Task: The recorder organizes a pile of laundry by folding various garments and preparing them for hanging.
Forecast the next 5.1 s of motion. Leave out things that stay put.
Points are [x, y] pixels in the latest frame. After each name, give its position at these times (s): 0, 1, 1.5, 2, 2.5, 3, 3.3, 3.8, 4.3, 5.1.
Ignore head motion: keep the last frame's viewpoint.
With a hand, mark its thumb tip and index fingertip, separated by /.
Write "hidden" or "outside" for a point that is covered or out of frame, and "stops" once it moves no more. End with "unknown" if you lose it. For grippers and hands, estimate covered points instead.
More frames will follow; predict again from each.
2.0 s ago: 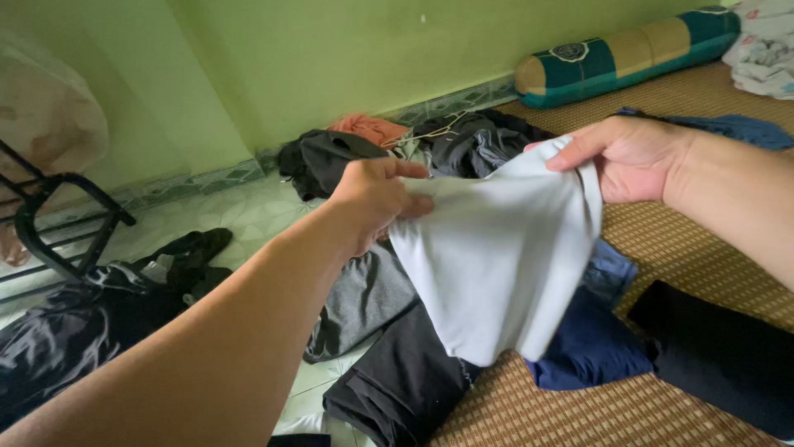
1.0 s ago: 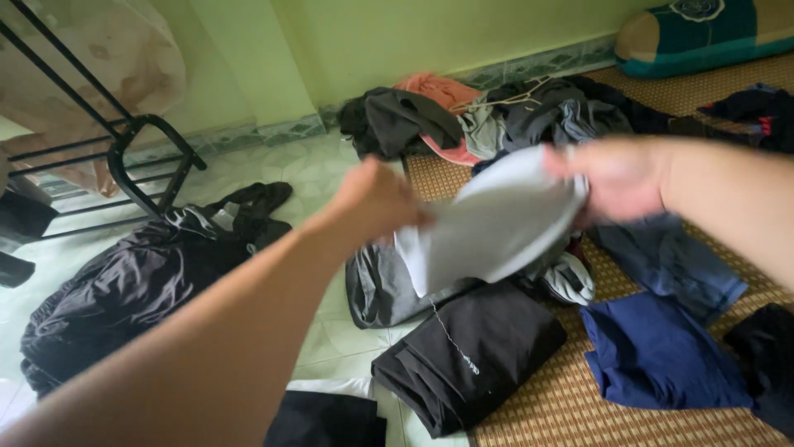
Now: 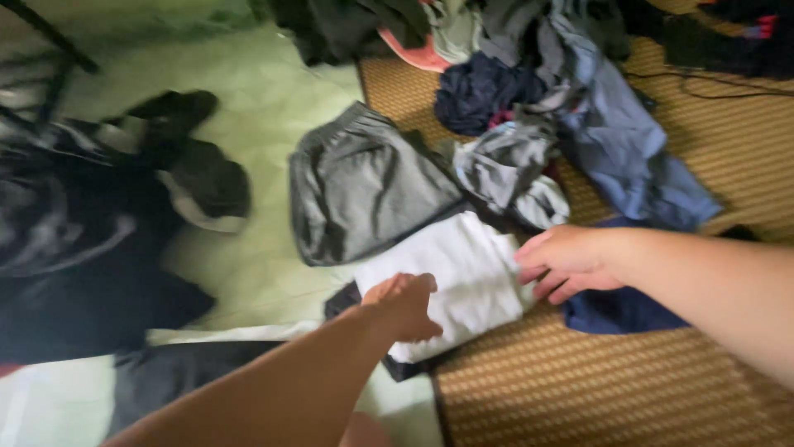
white garment: [449, 279] [448, 265] [494, 243] [602, 235] [615, 285] [622, 240] stops
dark purple shorts with red crest: [43, 221] [43, 221] [43, 221] [43, 221] [43, 221] [43, 221] [43, 221] [43, 221] outside [143, 115]
left hand: [437, 333]/[433, 287] [414, 292]/[412, 272] [487, 206]/[479, 210] [582, 263]/[586, 258] [408, 296]/[414, 291] [160, 322]/[145, 315] [67, 313]/[46, 312] [97, 315]/[94, 327] outside [24, 156]/[80, 151]
right hand: [520, 258]/[514, 266] [532, 309]/[521, 252] [571, 210]/[558, 202] [737, 259]/[729, 249] [571, 257]/[549, 248] [299, 268]/[294, 261] [256, 294]/[259, 285] [264, 292]/[271, 281] [203, 270]/[212, 263] [188, 117]/[180, 156]

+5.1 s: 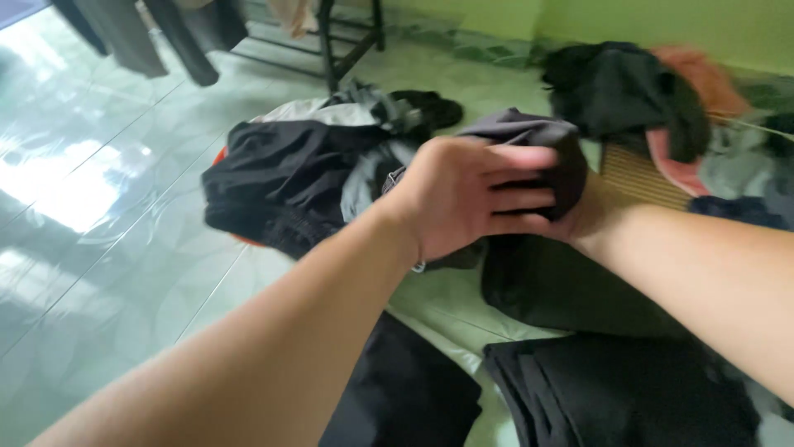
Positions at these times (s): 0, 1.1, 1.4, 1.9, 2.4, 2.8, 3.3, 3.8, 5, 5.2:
dark purple shorts with red crest: [533, 149] outside outside outside outside outside outside outside outside outside
left hand: [496, 159]/[528, 173] [604, 204]/[627, 18] outside unknown
right hand: [524, 150]/[484, 169] outside unknown

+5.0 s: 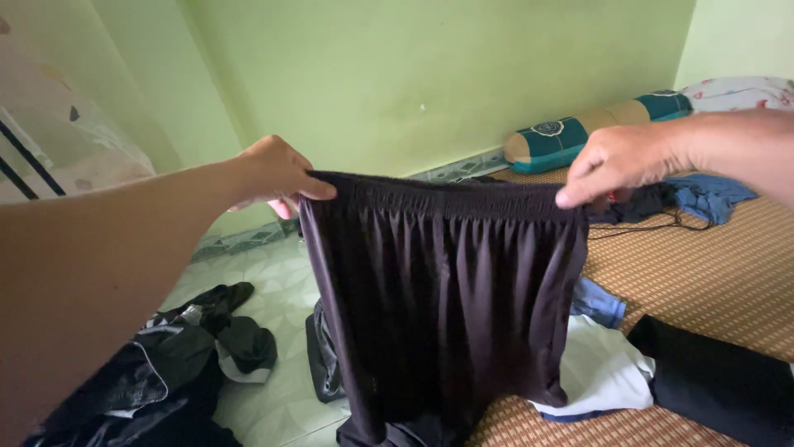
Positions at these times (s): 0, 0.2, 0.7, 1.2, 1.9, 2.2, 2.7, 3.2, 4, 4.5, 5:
dark purple shorts with red crest: [444, 296] [451, 267] [474, 245] [480, 262] [491, 290] [508, 258] [517, 283] [578, 242] [587, 358] [579, 375] [576, 376]
left hand: [328, 193]/[316, 188] [339, 175]/[331, 168] [325, 176]/[310, 162] [356, 177]/[358, 167] [473, 142]/[493, 157] [478, 202]/[465, 141] [503, 179]/[479, 166] [558, 198]/[537, 174] [545, 320]/[531, 292] [538, 397]/[551, 393] outside/[521, 426]
right hand: [562, 204]/[583, 206] [559, 169]/[577, 167] [611, 144]/[650, 130] [587, 147]/[575, 158] [488, 176]/[479, 167] [518, 144]/[504, 142] [576, 157]/[586, 155] [646, 176]/[629, 174] [656, 322]/[657, 324] [664, 412]/[642, 422] outside

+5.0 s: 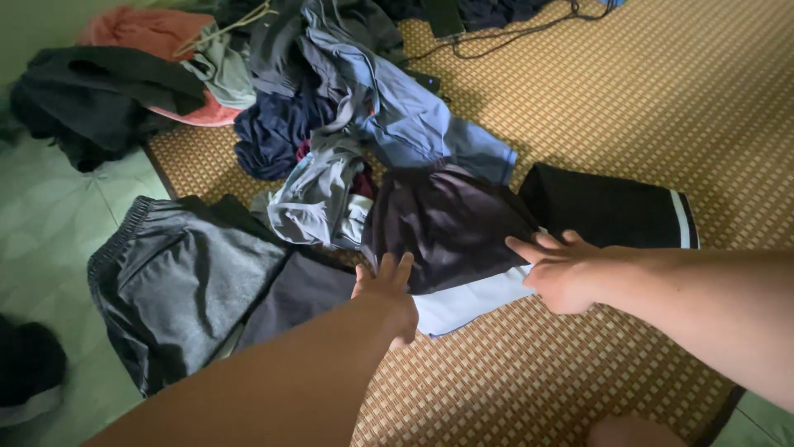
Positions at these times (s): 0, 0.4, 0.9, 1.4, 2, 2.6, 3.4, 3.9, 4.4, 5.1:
dark purple shorts with red crest: [449, 230] [451, 228] [468, 161] [504, 255] [467, 265] stops
left hand: [390, 342]/[395, 308] [391, 328]/[398, 301] [382, 184]/[379, 164] [391, 248]/[397, 239] [328, 287]/[336, 276] outside/[61, 442] outside outside outside outside
right hand: [560, 298]/[542, 292] [563, 289]/[525, 270] [544, 124]/[525, 120] [571, 120]/[557, 133] [481, 211]/[469, 207] [166, 332]/[166, 327] outside unknown

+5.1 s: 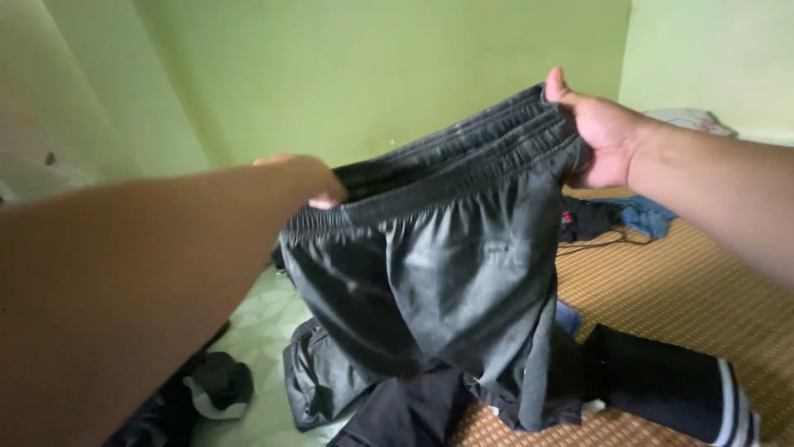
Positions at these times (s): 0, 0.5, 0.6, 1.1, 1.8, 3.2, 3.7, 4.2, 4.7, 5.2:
gray shorts with white logo: [447, 255] [473, 318] [476, 318] [465, 323] [464, 265] [466, 291] [463, 290] [466, 287] [470, 297] [464, 286]
left hand: [309, 206]/[298, 208] [332, 210]/[329, 206] [346, 213]/[364, 210] [357, 201]/[356, 203] [322, 138]/[296, 169] [305, 226]/[284, 216] [330, 211]/[329, 198] [327, 186]/[318, 180] [350, 222]/[313, 225] [312, 163]/[300, 136]
right hand: [550, 71]/[516, 119] [594, 198]/[591, 191] [609, 202]/[604, 192] [593, 219]/[555, 230] [647, 97]/[611, 103] [642, 163]/[631, 159] [600, 167]/[600, 159] [593, 163]/[592, 148] [611, 183]/[607, 172] [600, 142]/[594, 122]

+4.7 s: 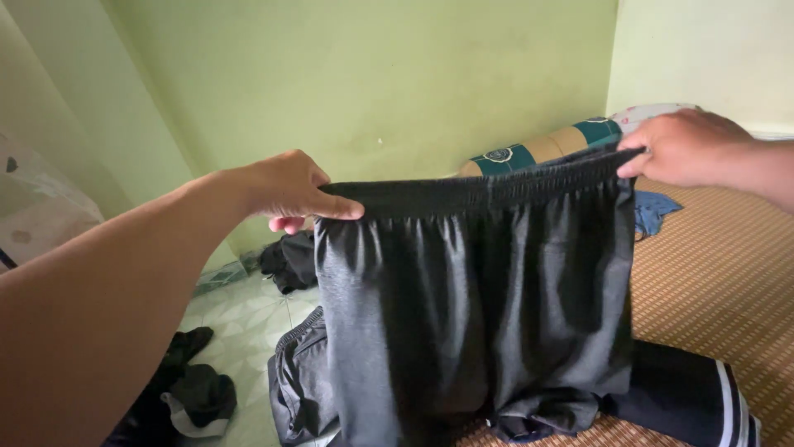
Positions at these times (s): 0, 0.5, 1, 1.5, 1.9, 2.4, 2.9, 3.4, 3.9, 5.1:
gray shorts with white logo: [478, 292] [471, 281] [478, 282] [500, 285] [528, 266] [514, 274] [484, 240] [482, 245] [508, 384] [491, 366]
left hand: [353, 215]/[314, 219] [312, 156]/[300, 128] [304, 153]/[300, 155] [471, 113]/[471, 110] [448, 148]/[401, 146] [452, 148]/[459, 148] [436, 135]/[423, 129] [441, 239]/[435, 217] [457, 404]/[453, 390] outside
right hand: [622, 174]/[617, 163] [611, 131]/[605, 111] [611, 125]/[610, 122] [483, 96]/[478, 102] [527, 93]/[516, 79] [547, 110]/[529, 133] [527, 126]/[521, 128] [539, 230]/[525, 221] [593, 402]/[578, 400] outside/[578, 438]

